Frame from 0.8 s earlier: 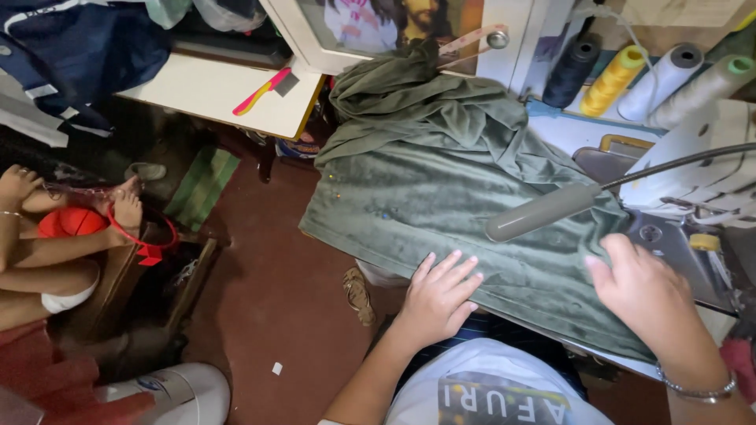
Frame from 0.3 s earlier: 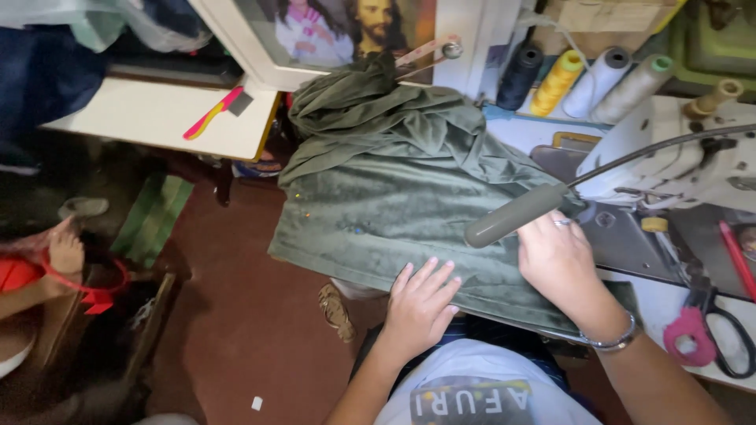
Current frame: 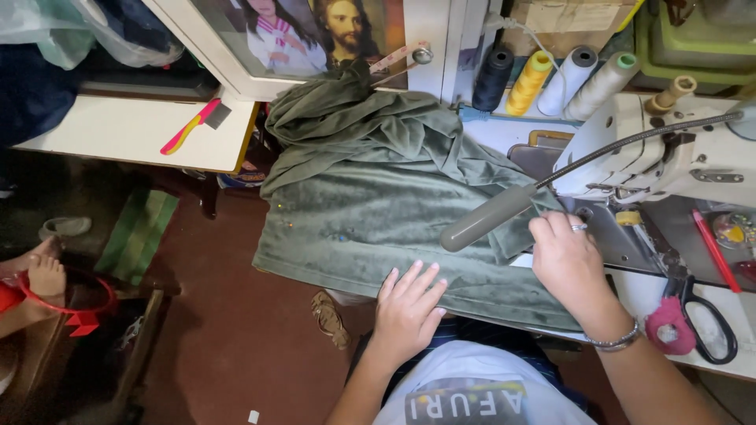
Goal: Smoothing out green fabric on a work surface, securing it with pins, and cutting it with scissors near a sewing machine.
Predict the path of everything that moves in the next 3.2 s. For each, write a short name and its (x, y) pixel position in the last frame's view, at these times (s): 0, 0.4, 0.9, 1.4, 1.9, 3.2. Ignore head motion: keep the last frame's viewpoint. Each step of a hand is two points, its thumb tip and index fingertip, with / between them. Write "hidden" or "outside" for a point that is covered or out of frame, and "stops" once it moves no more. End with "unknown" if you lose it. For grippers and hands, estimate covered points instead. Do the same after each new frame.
green velvet fabric: (396, 201) (395, 200) (356, 198) (359, 197) (366, 193) (414, 188)
left hand: (442, 308)/(445, 285) (442, 308)/(446, 286) (445, 309)/(446, 285) (437, 305)/(445, 283) (455, 293)/(463, 273) (492, 298)/(514, 268)
right hand: (546, 240)/(539, 235) (518, 239)/(517, 229) (391, 164)/(389, 130) (404, 176)/(436, 115) (435, 152)/(430, 119) (576, 281)/(566, 250)

